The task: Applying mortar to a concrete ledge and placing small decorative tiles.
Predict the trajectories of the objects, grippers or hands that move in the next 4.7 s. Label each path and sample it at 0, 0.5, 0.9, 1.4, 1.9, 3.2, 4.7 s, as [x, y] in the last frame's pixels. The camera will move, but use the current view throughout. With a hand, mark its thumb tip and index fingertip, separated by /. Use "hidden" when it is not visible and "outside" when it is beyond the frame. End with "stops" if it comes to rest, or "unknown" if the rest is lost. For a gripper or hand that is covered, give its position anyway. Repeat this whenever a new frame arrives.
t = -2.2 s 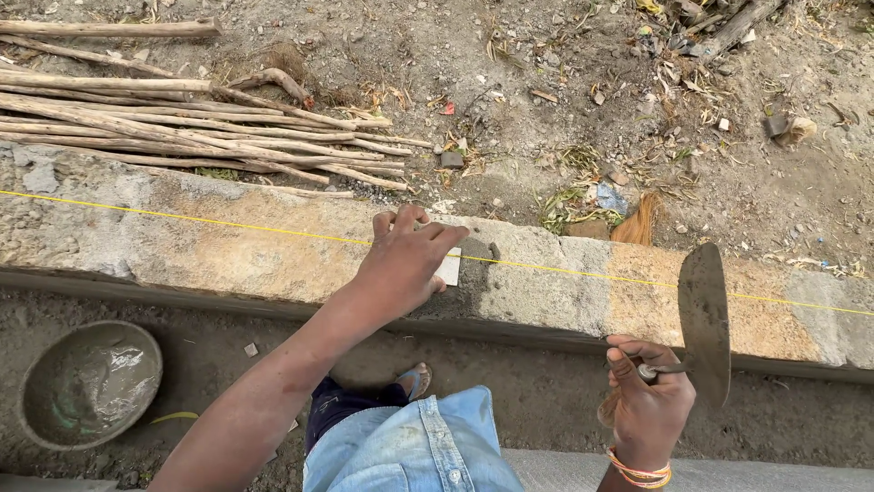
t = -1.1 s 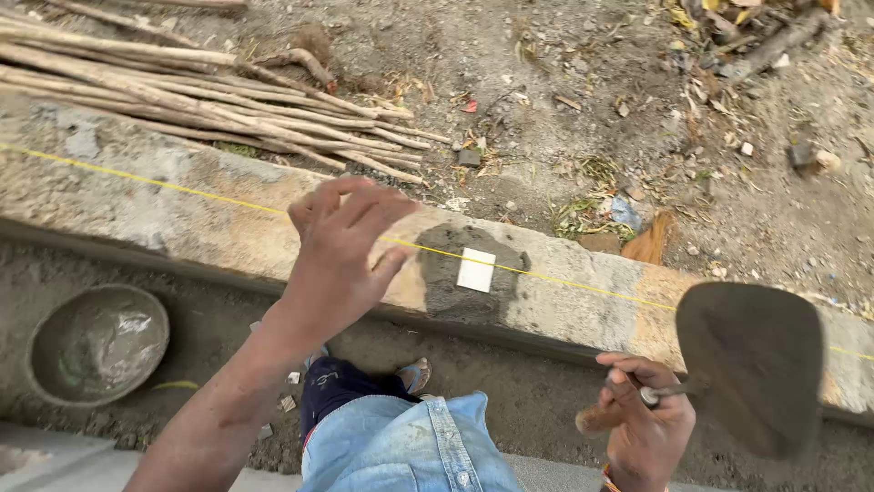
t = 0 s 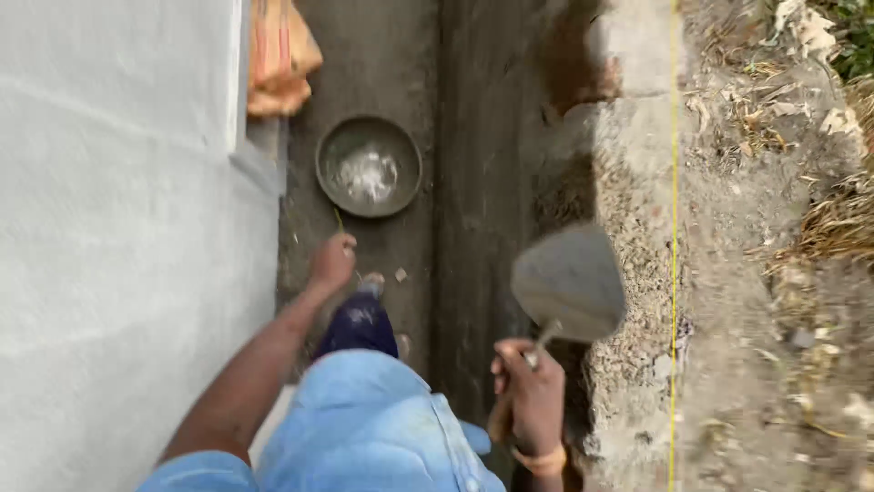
steel trowel with wooden handle: [563, 298] [424, 174] [398, 151] [372, 200] [403, 162] [370, 199] [372, 177]
round mortar pan: [369, 167] [369, 167] [369, 167] [373, 180] [373, 183] [375, 161] [384, 142]
left hand: [348, 253]/[350, 245] [304, 217]/[302, 217] [326, 191]/[310, 199] [316, 195]/[322, 213] [317, 196]/[323, 213] [327, 173]/[333, 193] [342, 153]/[347, 172]
right hand: [510, 349]/[501, 352] [417, 202]/[422, 207] [412, 164]/[414, 163] [371, 216]/[378, 214] [414, 174]/[415, 171] [376, 210]/[385, 213] [373, 193]/[378, 199]

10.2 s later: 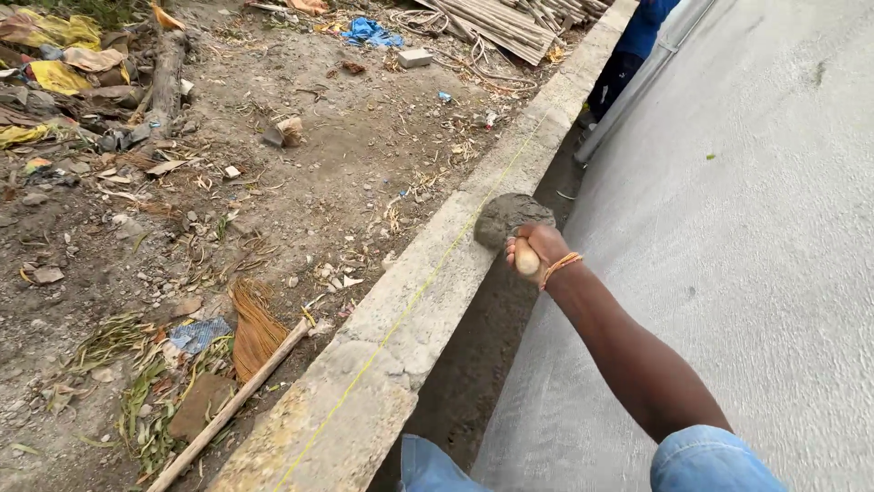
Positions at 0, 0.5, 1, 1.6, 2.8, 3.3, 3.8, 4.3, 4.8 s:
steel trowel with wooden handle: [516, 230] [506, 224] [511, 225] [516, 226] [530, 204] [590, 131] [509, 261] [481, 276] [487, 260]
yellow string line: [417, 298] [417, 298] [417, 298] [425, 242] [439, 230] [433, 231] [420, 227] [437, 215] [449, 209]
right hand: [518, 227]/[514, 234] [499, 223]/[495, 227] [502, 244]/[497, 248] [512, 256]/[500, 253] [528, 233]/[522, 232] [575, 193]/[573, 193] [571, 292]/[574, 306] [525, 295]/[531, 306] [542, 272]/[550, 281]

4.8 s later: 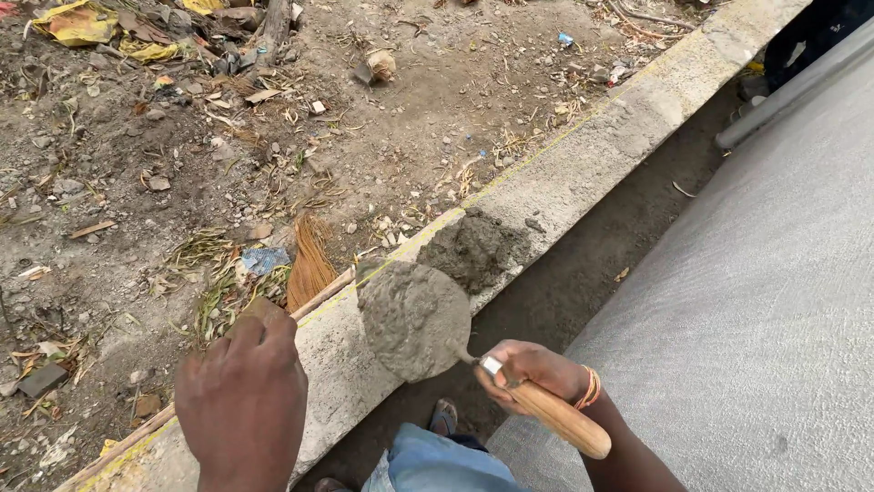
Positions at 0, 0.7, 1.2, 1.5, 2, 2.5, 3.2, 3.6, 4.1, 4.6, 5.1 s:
steel trowel with wooden handle: [430, 333] [460, 285] [568, 214] [717, 162] [679, 171] [681, 194] [584, 120] [564, 160] [552, 191] [533, 134] [517, 136]
small white square tile: hidden hidden hidden hidden [405, 359] [477, 332] [545, 277] [547, 275] [552, 278] [512, 290] [503, 275]
yellow string line: [417, 239] [429, 241] [437, 254] [478, 239] stops
left hand: [272, 342]/[273, 338] [280, 355]/[288, 355] [296, 369]/[299, 371] [330, 373]/[314, 367] [410, 323]/[393, 323] [513, 339]/[451, 300] [561, 284]/[531, 273] [530, 278]/[541, 281] [579, 294]/[531, 268] [529, 306]/[491, 280] [520, 284]/[490, 278]
right hand: [502, 376]/[512, 391] [507, 327]/[510, 352] [586, 240]/[573, 255] [729, 160]/[703, 163] [669, 169]/[667, 176] [701, 165]/[696, 174] [568, 248]/[582, 226] [569, 282]/[579, 254] [569, 287]/[583, 260] [544, 217]/[558, 196] [533, 194]/[537, 184]

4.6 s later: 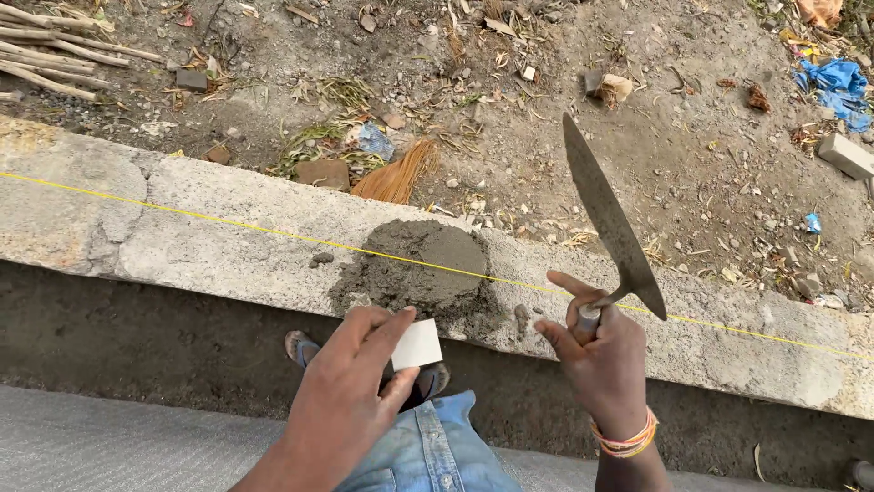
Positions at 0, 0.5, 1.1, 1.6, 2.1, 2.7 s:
steel trowel with wooden handle: [617, 239] [606, 228] [632, 227] [618, 228] [732, 268] [750, 281]
small white square tile: [415, 344] [423, 323] [446, 271] stops
left hand: [414, 376]/[407, 314] [432, 349]/[403, 310] [470, 301]/[430, 289] [434, 300]/[446, 244] [429, 295]/[439, 263] [431, 294]/[436, 264]
right hand: [539, 324]/[573, 321] [560, 294]/[574, 291] [569, 283]/[585, 283] [558, 304]/[573, 279] [606, 330]/[631, 343] [609, 340]/[639, 359]

